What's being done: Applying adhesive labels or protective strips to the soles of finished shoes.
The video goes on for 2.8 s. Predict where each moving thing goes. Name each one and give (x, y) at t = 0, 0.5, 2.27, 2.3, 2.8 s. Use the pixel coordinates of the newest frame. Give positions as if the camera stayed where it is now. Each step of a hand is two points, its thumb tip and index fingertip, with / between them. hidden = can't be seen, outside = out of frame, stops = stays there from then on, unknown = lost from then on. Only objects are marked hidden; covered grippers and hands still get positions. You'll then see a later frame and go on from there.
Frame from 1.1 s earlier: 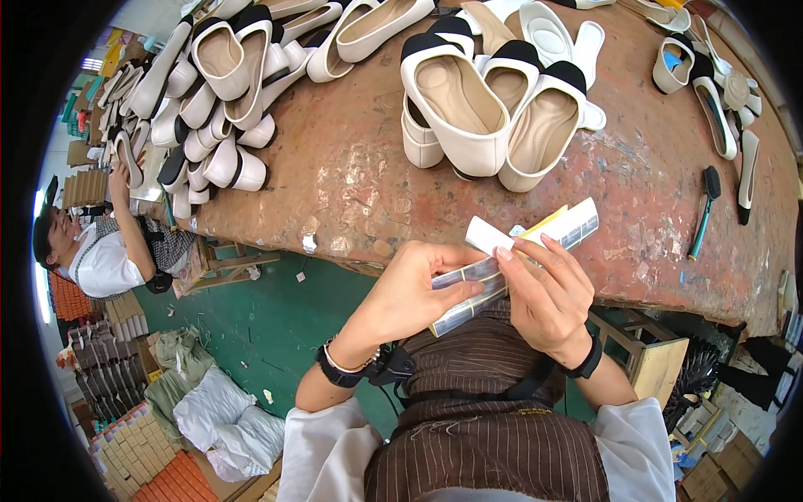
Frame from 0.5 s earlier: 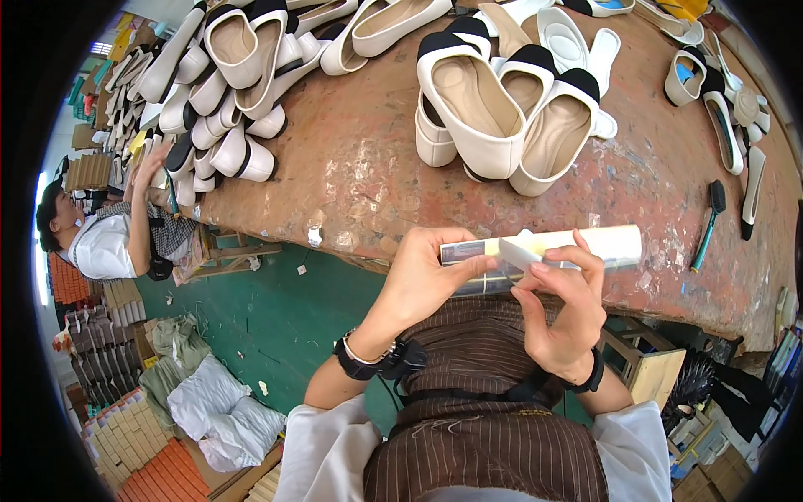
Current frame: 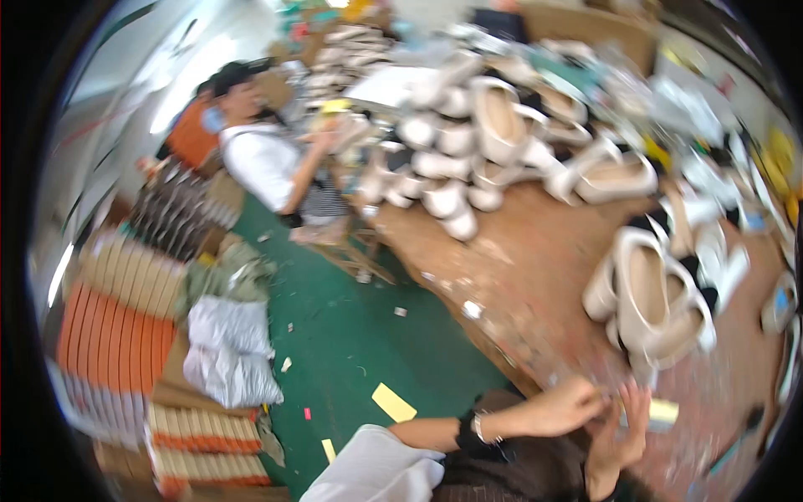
white flat shoe with black toe cap and sole: (642, 289) (642, 289) (610, 279) (609, 283) (618, 331)
yellow-backed sheet of shiny adhesive strips: (647, 413) hidden (667, 448) stops
left hand: (607, 398)/(599, 402) (615, 380)/(598, 387) (556, 292)/(576, 282) (550, 296)/(574, 288) (545, 342)/(580, 330)
right hand: (613, 405)/(642, 387) (616, 389)/(652, 374) (694, 385)/(733, 373) (703, 377)/(741, 365) (667, 386)/(748, 314)

